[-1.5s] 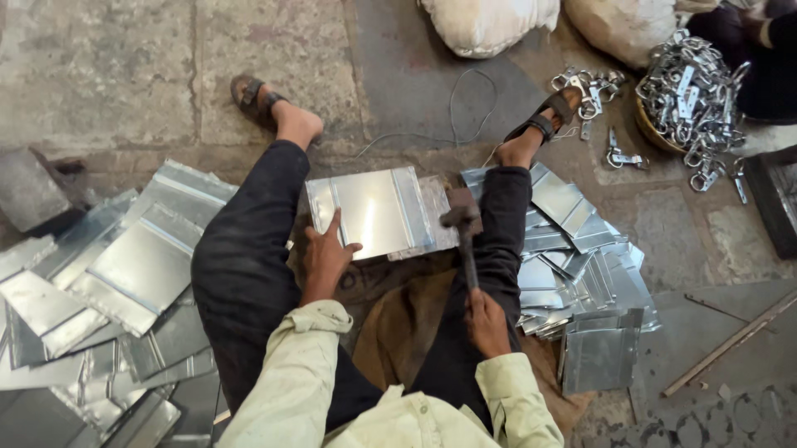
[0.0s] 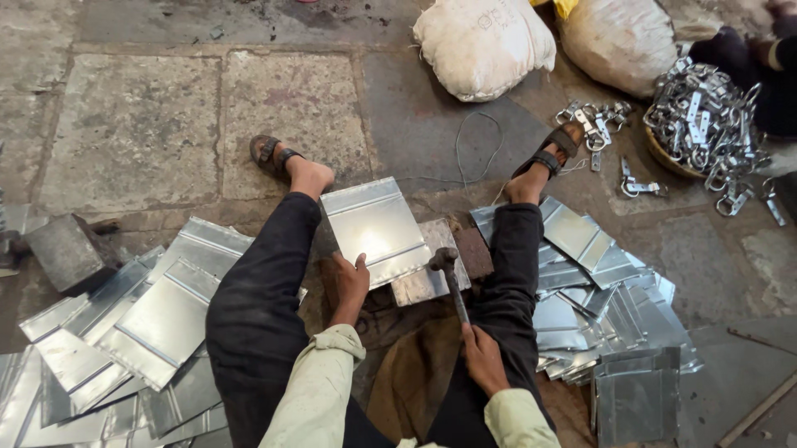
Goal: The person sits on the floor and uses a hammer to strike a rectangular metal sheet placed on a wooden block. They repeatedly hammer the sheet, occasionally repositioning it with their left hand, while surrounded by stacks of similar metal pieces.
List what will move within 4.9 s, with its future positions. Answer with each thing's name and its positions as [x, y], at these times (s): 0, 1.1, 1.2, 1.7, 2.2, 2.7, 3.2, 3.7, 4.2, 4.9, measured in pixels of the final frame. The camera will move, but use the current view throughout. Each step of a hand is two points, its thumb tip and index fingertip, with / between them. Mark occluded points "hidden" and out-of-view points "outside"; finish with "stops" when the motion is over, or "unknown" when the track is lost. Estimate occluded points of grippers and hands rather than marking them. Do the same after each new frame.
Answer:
hammer: [453, 286] [443, 273] [463, 260] [483, 249] [469, 256] [494, 253] [484, 252] [451, 261] [430, 275] [446, 250]
ribbed metal sheet: [375, 233] [380, 226] [384, 225] [391, 218] [395, 213] [390, 221] [393, 215] [391, 212] [390, 215] [394, 219]
left hand: [363, 254]/[335, 248] [370, 251]/[344, 245] [372, 250]/[345, 245] [379, 248]/[352, 243] [384, 244]/[358, 239] [378, 245]/[357, 239] [380, 242]/[360, 238] [380, 242]/[361, 237] [380, 241]/[363, 237] [380, 225]/[345, 221]
right hand: [466, 324]/[463, 343] [460, 315]/[458, 328] [474, 314]/[467, 331] [489, 309]/[478, 325] [477, 311]/[467, 325] [494, 309]/[483, 321] [486, 304]/[479, 320] [455, 311]/[454, 321] [442, 311]/[448, 318] [450, 290]/[448, 286]

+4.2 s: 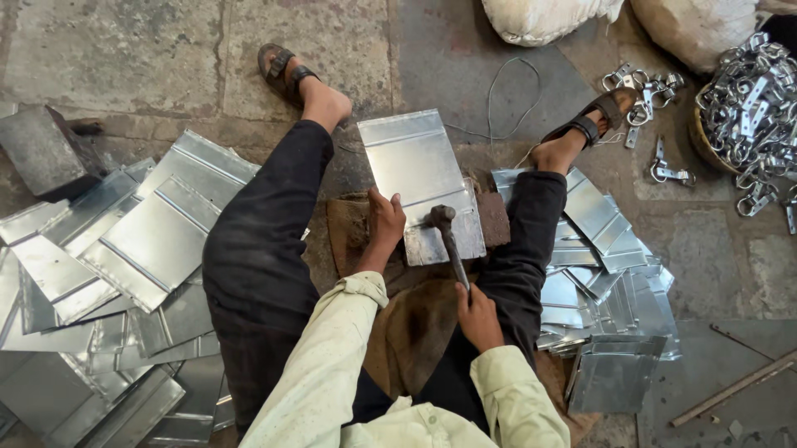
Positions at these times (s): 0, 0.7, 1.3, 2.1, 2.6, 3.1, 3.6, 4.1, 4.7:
hammer: [451, 244] [474, 215] [501, 224] [438, 241] [446, 230] [459, 230] [472, 270] [562, 308] [562, 308]
ribbed metal sheet: [415, 168] [419, 174] [423, 173] [423, 173] [424, 166] [418, 168] [244, 152] hidden hidden
left hand: [400, 195]/[381, 187] [403, 177]/[363, 166] [406, 173]/[364, 161] [403, 179]/[366, 173] [404, 173]/[369, 168] [397, 174]/[361, 167] [320, 170]/[285, 159] [387, 326]/[360, 305] [391, 333]/[383, 316]
right hand: [458, 284]/[462, 291] [475, 268]/[472, 261] [495, 280]/[495, 262] [449, 279]/[456, 265] [457, 280]/[459, 264] [467, 266]/[470, 257] [461, 287]/[452, 295] [551, 307]/[561, 297] [568, 318]/[564, 322]

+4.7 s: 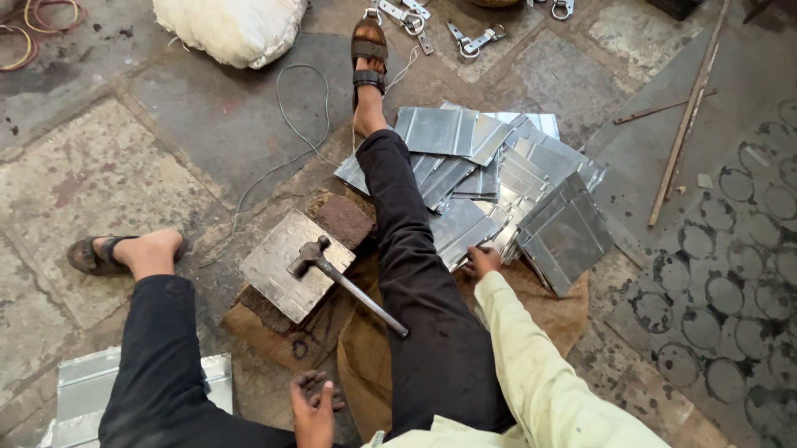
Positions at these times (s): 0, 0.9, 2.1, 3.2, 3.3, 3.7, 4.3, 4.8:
hammer: [345, 284] [345, 284] hidden [310, 297] [309, 303] [330, 285] [404, 326] [325, 250]
ribbed metal sheet with a small hole: [461, 231] [498, 282] [312, 303] [242, 276] [241, 274] [242, 272] [249, 271] [253, 271]
left hand: [327, 382]/[313, 374] [324, 370]/[315, 364] [271, 348]/[269, 342] [176, 318]/[158, 316] [175, 316]/[162, 317] [175, 316]/[156, 312] [177, 311]/[166, 304] [183, 314]/[165, 304]
right hand: [466, 241]/[472, 243] [522, 289]/[529, 287] [349, 315]/[352, 288] [345, 332]/[349, 327] [350, 331]/[356, 329] [363, 294]/[361, 310] [389, 312]/[381, 294] [372, 286]/[364, 291]

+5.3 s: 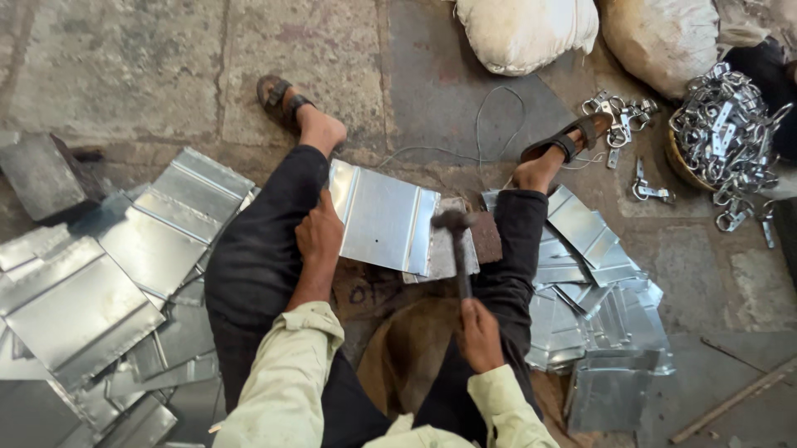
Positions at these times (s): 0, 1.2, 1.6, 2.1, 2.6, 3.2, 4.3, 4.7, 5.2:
hammer: [460, 255] [452, 266] [700, 375] [557, 230] [471, 247] [469, 240] [537, 237] [515, 226] [517, 228]
ribbed metal sheet with a small hole: [382, 218] [386, 228] [384, 233] stops
left hand: [328, 209]/[323, 191] [331, 218]/[328, 202] [331, 220]/[330, 207] stops
right hand: [467, 300]/[459, 312] [457, 300]/[457, 310] [619, 374]/[587, 327] [550, 300]/[519, 300] [477, 286]/[470, 298] [475, 275]/[471, 290] [515, 288]/[498, 298] [514, 284]/[497, 298] [512, 280]/[499, 294]

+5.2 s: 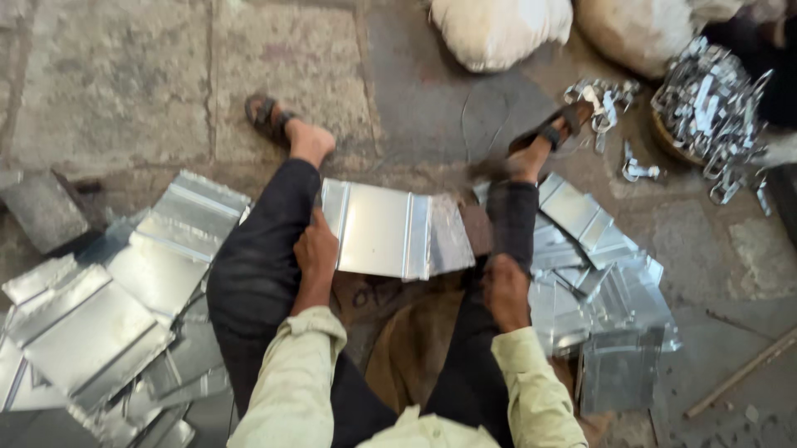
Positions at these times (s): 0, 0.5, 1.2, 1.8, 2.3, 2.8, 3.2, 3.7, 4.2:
hammer: [501, 209] [472, 227] [506, 217] [506, 232] [467, 244] [470, 255] [598, 253] [494, 234] [481, 237]
right hand: [501, 259]/[490, 274] [480, 266]/[472, 281] [509, 279]/[496, 294] [506, 288]/[494, 308] [474, 281]/[468, 297] [473, 300]/[470, 305] [555, 309]/[532, 312] [494, 293]/[483, 307] [488, 289]/[478, 303]

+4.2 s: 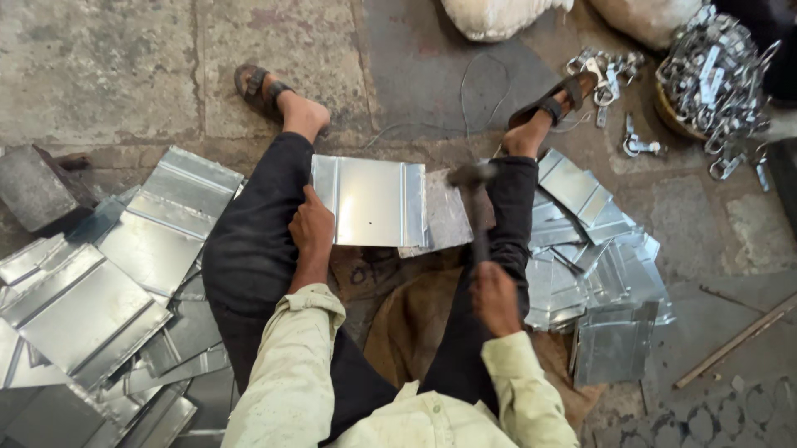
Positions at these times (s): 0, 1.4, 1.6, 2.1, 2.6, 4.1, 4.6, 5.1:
hammer: [478, 214] [507, 220] [483, 249] [476, 246] [494, 244] [464, 243] [452, 238] [447, 251]
ribbed metal sheet with a small hole: [369, 202] [364, 202] [369, 205] [373, 201] [399, 220] [378, 218] [364, 207] [362, 191]
left hand: [317, 203]/[306, 188] [312, 205]/[303, 194] [318, 207]/[307, 194] [322, 198]/[316, 197] [398, 264]/[377, 258] [352, 217]/[313, 209] [340, 205]/[304, 205] [337, 187]/[299, 185]
right hand: [485, 267]/[475, 281] [504, 284]/[491, 296] [482, 290]/[481, 291] [481, 291]/[471, 303] [497, 282]/[485, 294] [467, 285]/[471, 289] [460, 280]/[459, 286] [442, 304]/[447, 290]

